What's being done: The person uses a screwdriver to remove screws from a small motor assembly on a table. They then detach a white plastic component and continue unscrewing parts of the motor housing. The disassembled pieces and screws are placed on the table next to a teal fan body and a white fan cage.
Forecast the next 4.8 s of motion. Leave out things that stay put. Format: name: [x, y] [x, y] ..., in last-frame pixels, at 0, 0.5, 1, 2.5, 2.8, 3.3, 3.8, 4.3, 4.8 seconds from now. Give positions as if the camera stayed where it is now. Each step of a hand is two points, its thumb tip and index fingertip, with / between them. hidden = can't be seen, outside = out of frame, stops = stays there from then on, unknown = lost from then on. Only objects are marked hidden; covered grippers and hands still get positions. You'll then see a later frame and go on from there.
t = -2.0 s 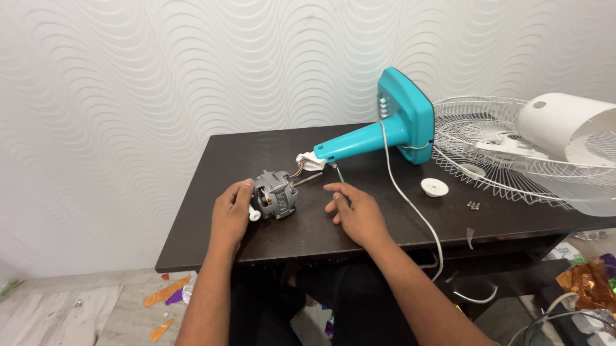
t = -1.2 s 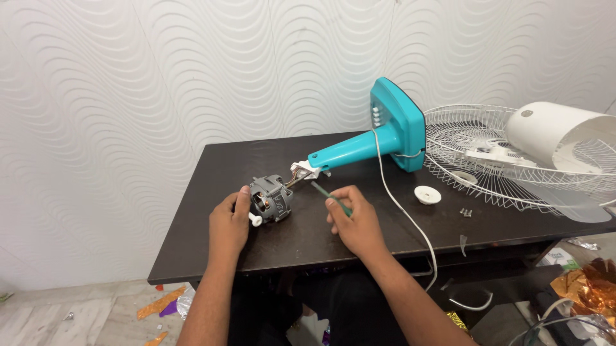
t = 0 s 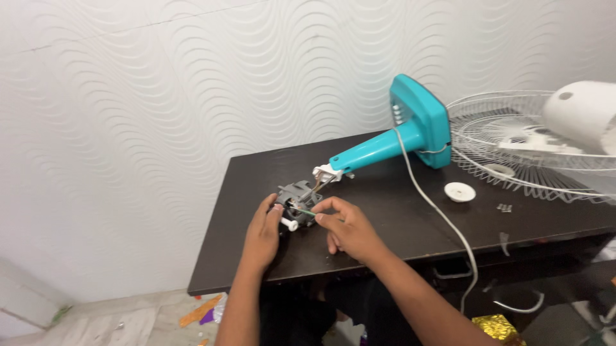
left hand: [276, 207]/[273, 196] [269, 204]/[274, 199] [272, 202]/[278, 195] [274, 209]/[277, 203] [271, 209]/[277, 201] [289, 231]/[280, 198] [293, 237]/[271, 195] [296, 235]/[285, 190] [296, 236]/[287, 191]

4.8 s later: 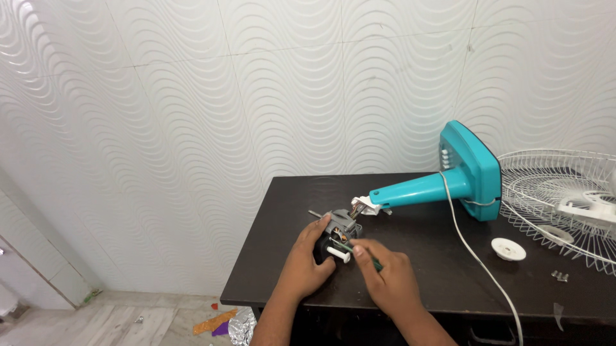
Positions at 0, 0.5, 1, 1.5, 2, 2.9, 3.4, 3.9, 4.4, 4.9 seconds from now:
green-handled screwdriver: [354, 252] [357, 258] [363, 263] [364, 258] [364, 258] [365, 258] [365, 259] [365, 262] [389, 245] [349, 270]
right hand: [359, 250]/[353, 244] [358, 251]/[352, 244] [352, 264]/[349, 256] [362, 255]/[360, 256] [360, 251]/[357, 256] [367, 251]/[357, 253] [362, 252]/[357, 258] [357, 264]/[353, 257] [388, 241]/[379, 235] [359, 247]/[364, 248]

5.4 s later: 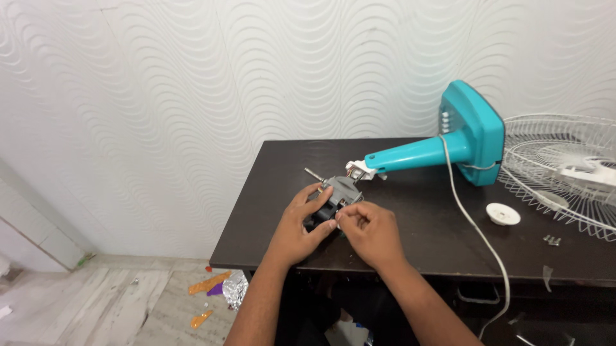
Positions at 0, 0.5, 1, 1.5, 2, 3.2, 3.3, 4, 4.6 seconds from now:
left hand: [334, 225]/[331, 188] [335, 224]/[333, 189] [335, 223]/[333, 188] [334, 224]/[332, 188] [334, 225]/[333, 188] [336, 226]/[334, 189] [335, 225]/[334, 189] [334, 222]/[332, 187] [319, 212]/[307, 177]
right hand: [341, 215]/[341, 215] [338, 213]/[341, 214] [338, 211]/[338, 211] [337, 212]/[339, 213] [338, 213]/[341, 212] [340, 209]/[341, 212] [340, 210]/[341, 212] [354, 201]/[355, 205] [344, 232]/[355, 220]

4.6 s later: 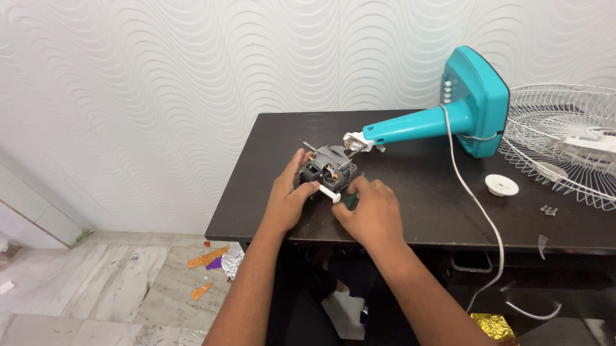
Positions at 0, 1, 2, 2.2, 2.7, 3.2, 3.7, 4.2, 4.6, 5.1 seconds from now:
green-handled screwdriver: [350, 201] [358, 196] [361, 195] [361, 196] [354, 200] [364, 190] [361, 193] [361, 194] [359, 194] [356, 200]
left hand: [315, 185]/[302, 149] [320, 189]/[308, 151] [323, 190]/[313, 157] [323, 189]/[313, 157] [324, 188]/[315, 158] stops
right hand: [340, 205]/[352, 192] [364, 196]/[356, 196] [365, 191]/[358, 202] [365, 192]/[358, 202] [353, 206]/[352, 200] [368, 190]/[365, 191] [362, 198]/[362, 191] [361, 196]/[361, 192] [356, 199]/[356, 191] [351, 204]/[350, 195]

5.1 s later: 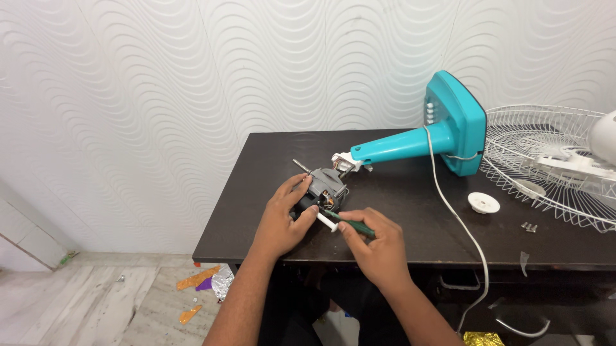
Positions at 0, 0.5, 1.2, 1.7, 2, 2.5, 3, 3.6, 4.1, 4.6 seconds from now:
right hand: [342, 225]/[341, 215] [347, 221]/[347, 212] [349, 217]/[346, 213] [345, 223]/[344, 214] [343, 222]/[342, 216] [341, 222]/[342, 217] [343, 221]/[344, 209] [342, 219]/[340, 213] [342, 219]/[344, 214] [345, 212]/[347, 205]

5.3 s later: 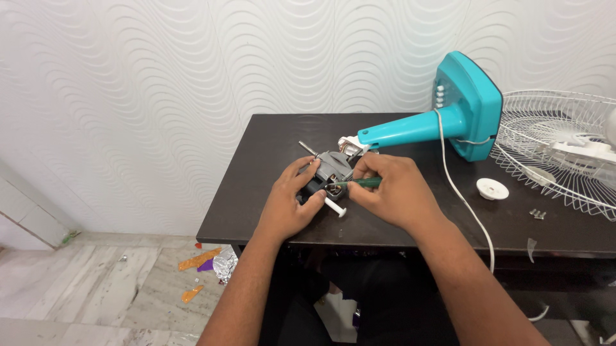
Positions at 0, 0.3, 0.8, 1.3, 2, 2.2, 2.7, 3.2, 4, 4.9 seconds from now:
green-handled screwdriver: [355, 183] [353, 182] [341, 157] [317, 150] [344, 159] [331, 151] [324, 147] [366, 173] [354, 171] [343, 167]
right hand: [352, 188]/[359, 178] [352, 187]/[359, 178] [327, 167]/[331, 161] [308, 157]/[308, 138] [333, 162]/[336, 157] [319, 154]/[323, 151] [315, 152]/[318, 145] [366, 170]/[363, 165] [350, 166]/[361, 151] [333, 166]/[347, 146]

